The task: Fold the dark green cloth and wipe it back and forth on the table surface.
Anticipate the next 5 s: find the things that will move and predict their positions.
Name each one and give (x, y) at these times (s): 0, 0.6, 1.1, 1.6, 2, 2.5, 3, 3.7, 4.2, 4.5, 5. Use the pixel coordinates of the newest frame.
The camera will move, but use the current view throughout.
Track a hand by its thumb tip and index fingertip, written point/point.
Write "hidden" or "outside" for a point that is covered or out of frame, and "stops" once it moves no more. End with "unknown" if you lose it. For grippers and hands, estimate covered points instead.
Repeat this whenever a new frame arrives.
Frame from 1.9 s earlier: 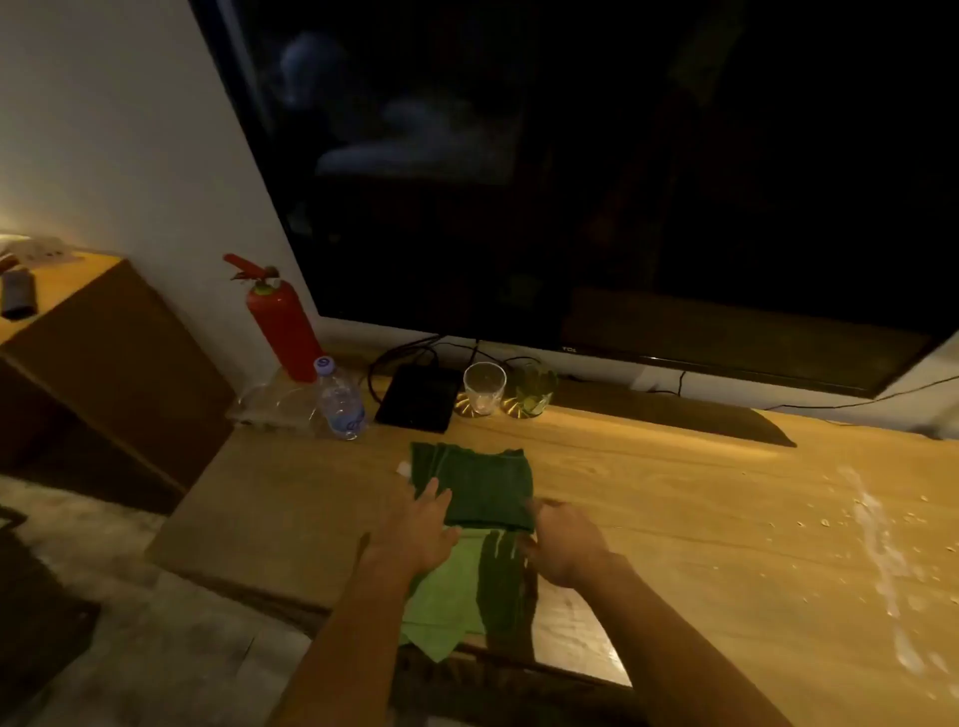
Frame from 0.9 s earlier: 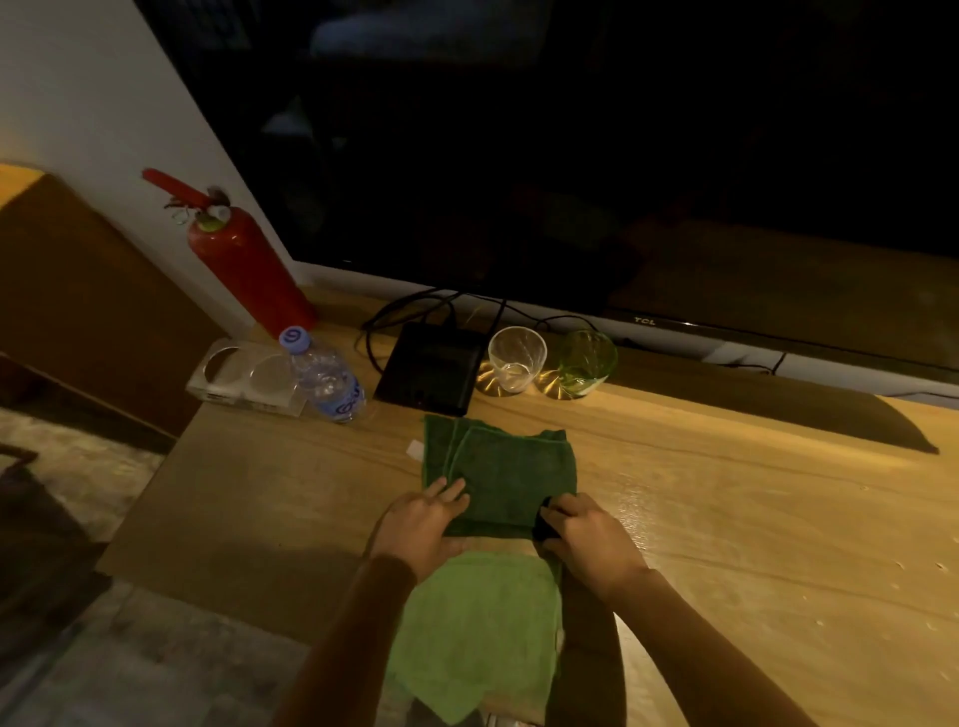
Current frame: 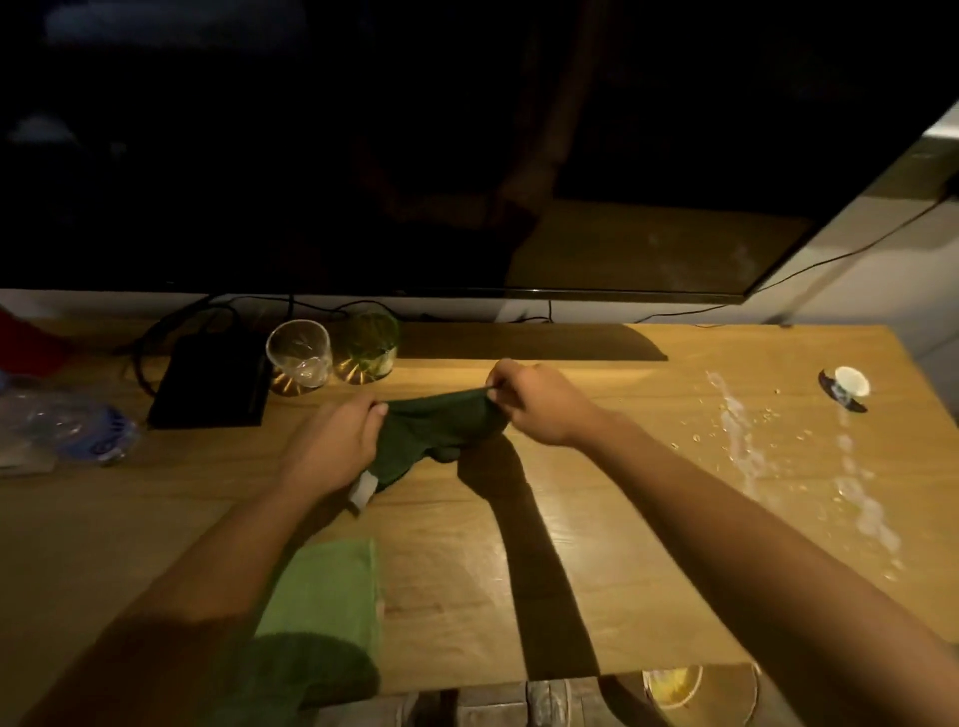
dark green cloth: (430, 429) (604, 375) (600, 405) (589, 417) (604, 478) (661, 555) (696, 597) (819, 691) (865, 716) (927, 720) (863, 497)
left hand: (383, 405)/(385, 411) (560, 367)/(558, 362) (587, 434)/(585, 399) (576, 442)/(571, 408) (589, 506)/(584, 468) (664, 600)/(646, 548) (655, 678)/(679, 607) outside/(791, 686) outside/(803, 685) outside/(866, 703) (804, 484)/(814, 472)
right hand: (492, 396)/(487, 387) (652, 367)/(654, 356) (615, 427)/(610, 391) (614, 435)/(608, 399) (636, 502)/(621, 462) (695, 587)/(680, 536) (731, 678)/(718, 578) outside/(840, 690) (919, 725)/(894, 715) (944, 688)/(940, 703) (893, 464)/(878, 474)

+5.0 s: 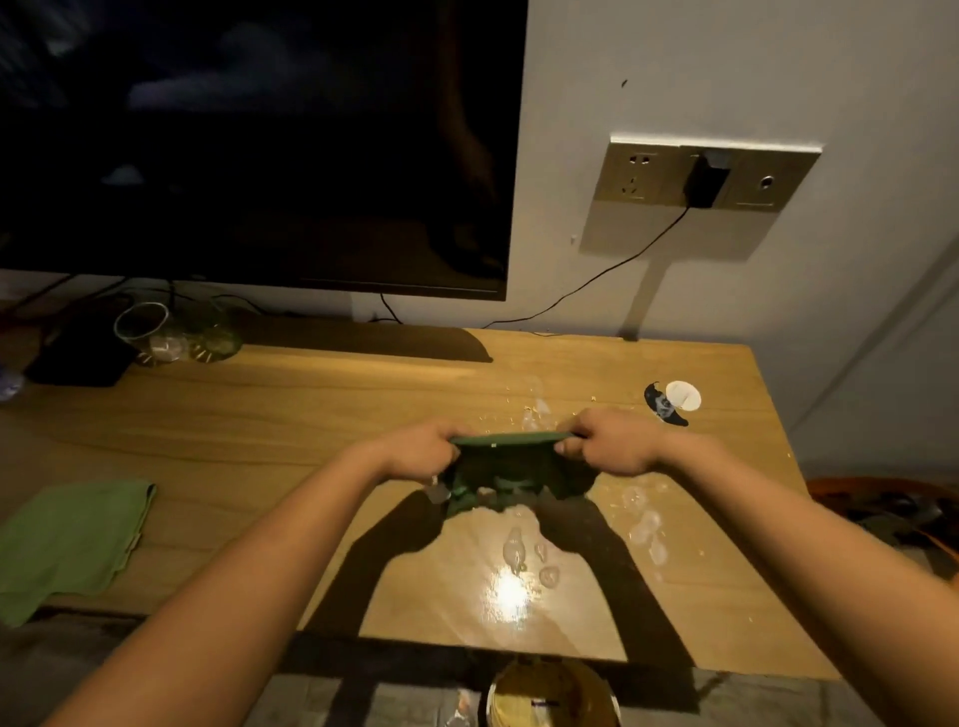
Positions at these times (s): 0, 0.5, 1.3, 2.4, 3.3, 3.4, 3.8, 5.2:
dark green cloth: (512, 468) (470, 360) (473, 393) (501, 501) (540, 629) (548, 650) outside (579, 365)
left hand: (460, 450)/(485, 444) (428, 388)/(455, 354) (440, 422)/(457, 396) (469, 542)/(484, 503) (504, 687)/(525, 627) (507, 713)/(528, 650) outside/(547, 702) (533, 354)/(555, 345)
right hand: (556, 441)/(551, 453) (496, 375)/(489, 362) (512, 413)/(502, 397) (552, 527)/(534, 505) (598, 681)/(576, 636) (607, 709)/(583, 661) outside/(608, 722) (622, 349)/(613, 360)

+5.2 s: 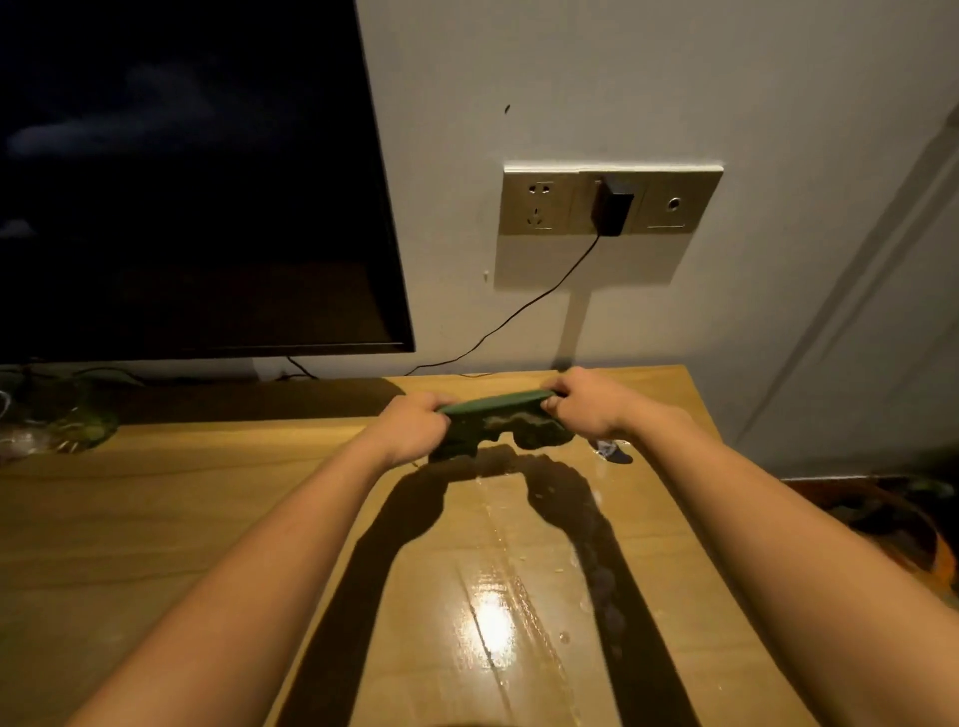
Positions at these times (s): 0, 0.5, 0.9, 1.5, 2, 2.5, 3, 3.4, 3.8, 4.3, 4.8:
dark green cloth: (499, 421) (476, 401) (480, 404) (486, 450) (492, 500) (498, 555) (502, 610) (505, 677) outside outside outside
left hand: (444, 414)/(471, 400) (439, 422)/(455, 396) (445, 424)/(461, 397) (449, 477)/(466, 446) (453, 535)/(470, 497) (457, 599)/(473, 552) (457, 659)/(476, 603) outside/(477, 670) outside outside outside
right hand: (543, 398)/(536, 411) (509, 414)/(502, 392) (517, 420)/(507, 398) (528, 467)/(513, 445) (539, 519)/(519, 493) (548, 575)/(525, 544) (555, 635)/(530, 594) (564, 704)/(536, 652) outside outside outside

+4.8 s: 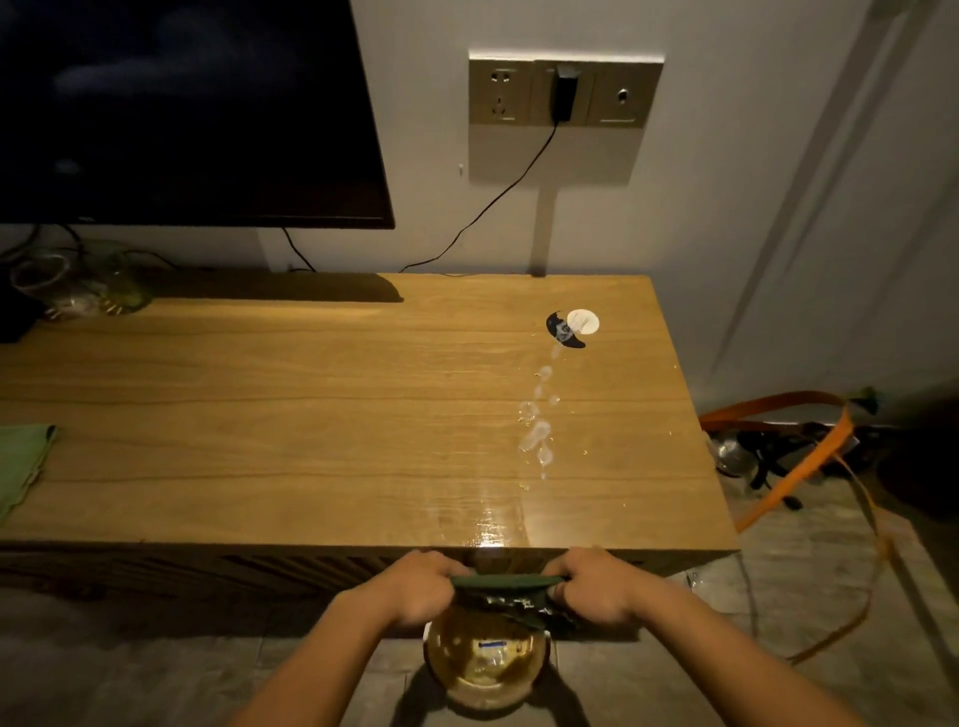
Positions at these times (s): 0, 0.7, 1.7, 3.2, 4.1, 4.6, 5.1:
dark green cloth: (508, 597) (544, 335) (551, 300) (529, 382) (520, 460) (512, 516) (503, 574)
left hand: (442, 591)/(481, 583) (495, 317)/(518, 318) (520, 312)/(539, 297) (490, 403)/(511, 382) (477, 489)/(500, 458) (466, 552)/(494, 516) (453, 614)/(479, 588)
right hand: (552, 589)/(536, 597) (589, 322)/(581, 336) (579, 316)/(574, 300) (565, 408)/(554, 386) (563, 489)/(545, 460) (554, 556)/(535, 516) (545, 611)/(523, 574)

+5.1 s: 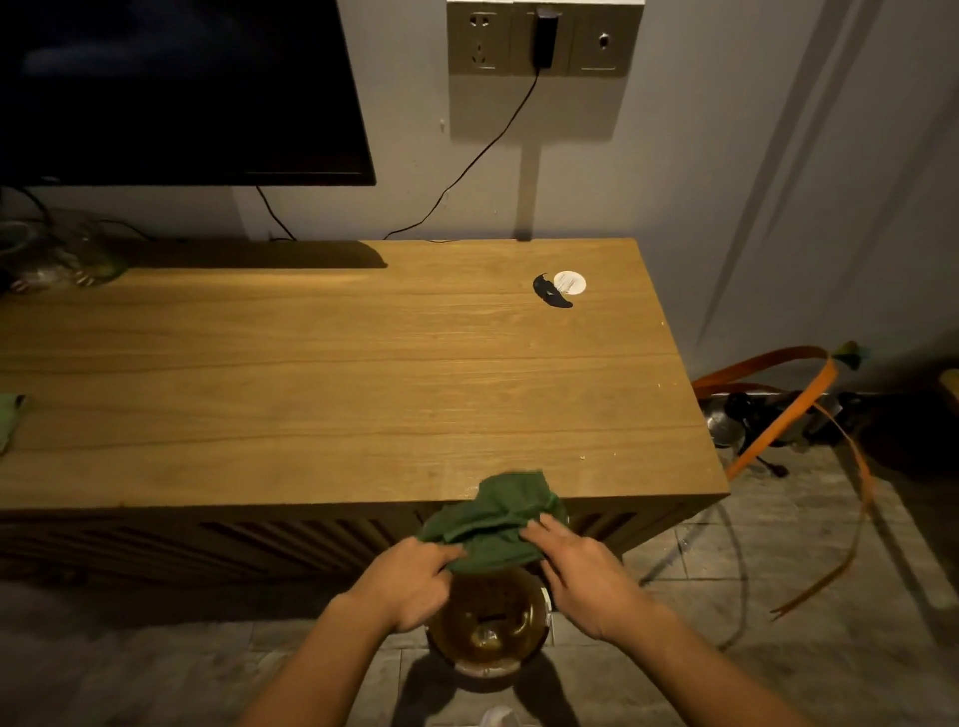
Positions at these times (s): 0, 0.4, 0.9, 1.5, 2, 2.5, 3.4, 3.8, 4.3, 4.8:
dark green cloth: (494, 525) (488, 574) (496, 562) (554, 418) (618, 288) (609, 264) (587, 239) (592, 264) (600, 288) (608, 328)
left hand: (445, 564)/(471, 541) (437, 577)/(458, 552) (430, 546)/(467, 543) (477, 378)/(509, 388) (549, 268)/(573, 281) (570, 242)/(582, 238) (545, 259)/(563, 235) (555, 288)/(566, 255) (550, 302)/(574, 269) (549, 346)/(581, 311)
right hand: (538, 559)/(515, 524) (532, 567)/(513, 553) (545, 548)/(529, 558) (618, 413)/(615, 427) (669, 268)/(673, 282) (648, 240)/(632, 248) (637, 232)/(616, 230) (650, 276)/(618, 263) (659, 307)/(627, 291) (667, 352)/(639, 327)

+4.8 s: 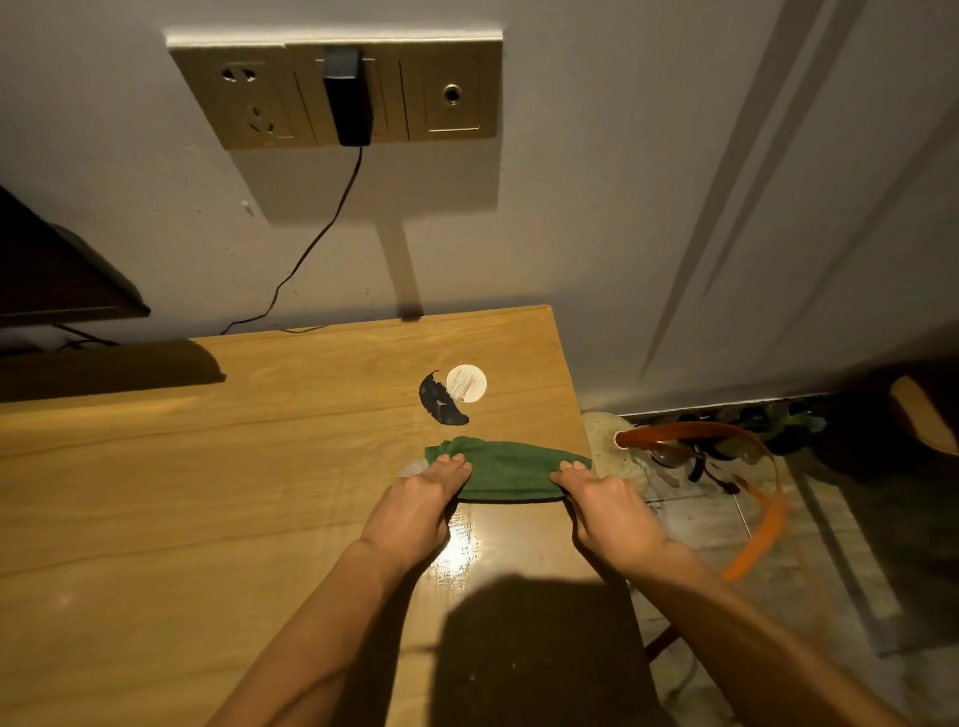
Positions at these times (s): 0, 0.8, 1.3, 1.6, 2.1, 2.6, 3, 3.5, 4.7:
dark green cloth: (508, 469) (463, 652) outside outside (484, 655) (540, 465) (542, 489) (550, 617) outside
left hand: (431, 505)/(472, 448) (376, 675)/(425, 617) outside outside (384, 651)/(434, 618) (476, 492)/(501, 455) (480, 516)/(508, 472) (476, 641)/(511, 591) outside
right hand: (582, 500)/(549, 460) (536, 717)/(514, 657) outside outside (570, 649)/(536, 635) (604, 463)/(574, 447) (619, 515)/(585, 492) (626, 667)/(601, 625) outside

